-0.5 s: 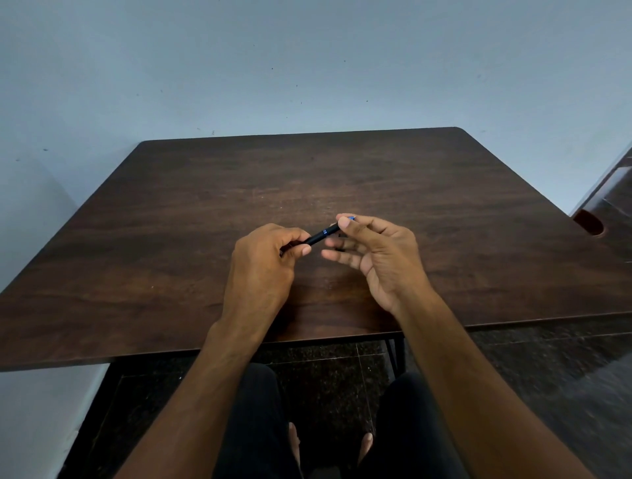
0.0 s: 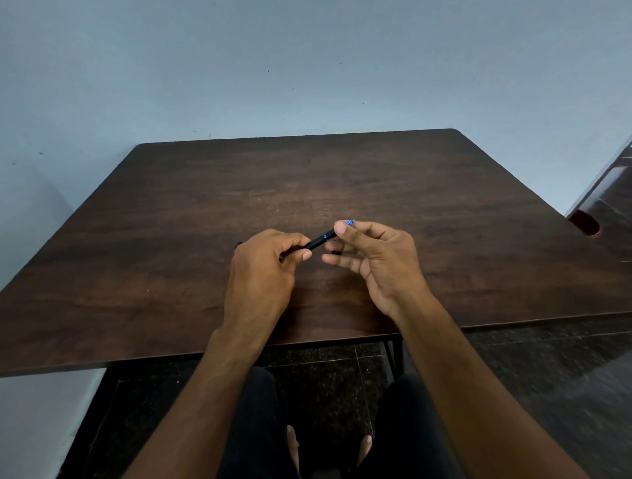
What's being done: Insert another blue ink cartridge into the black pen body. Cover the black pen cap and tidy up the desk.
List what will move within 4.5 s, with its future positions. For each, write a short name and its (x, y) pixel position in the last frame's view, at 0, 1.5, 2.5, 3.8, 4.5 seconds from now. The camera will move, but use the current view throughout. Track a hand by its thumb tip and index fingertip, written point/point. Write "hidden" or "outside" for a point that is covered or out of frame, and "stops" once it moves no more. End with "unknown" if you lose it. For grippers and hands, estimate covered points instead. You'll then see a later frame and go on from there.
black pen cap: hidden (335, 248) (335, 248) (359, 215) (336, 224)
right hand: (337, 229)/(335, 232) (338, 227)/(335, 227) (333, 220)/(334, 224) (358, 218)/(361, 203) (333, 221)/(333, 221)

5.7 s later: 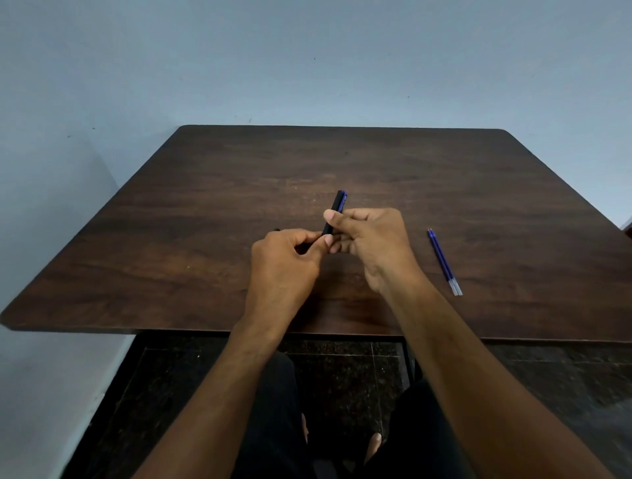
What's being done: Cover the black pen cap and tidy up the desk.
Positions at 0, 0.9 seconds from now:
black pen body: (324, 234) (292, 277)
black pen cap: (338, 205) (288, 243)
left hand: (327, 232)/(330, 232) (276, 244)/(272, 244)
right hand: (326, 215)/(326, 225) (279, 239)/(292, 250)

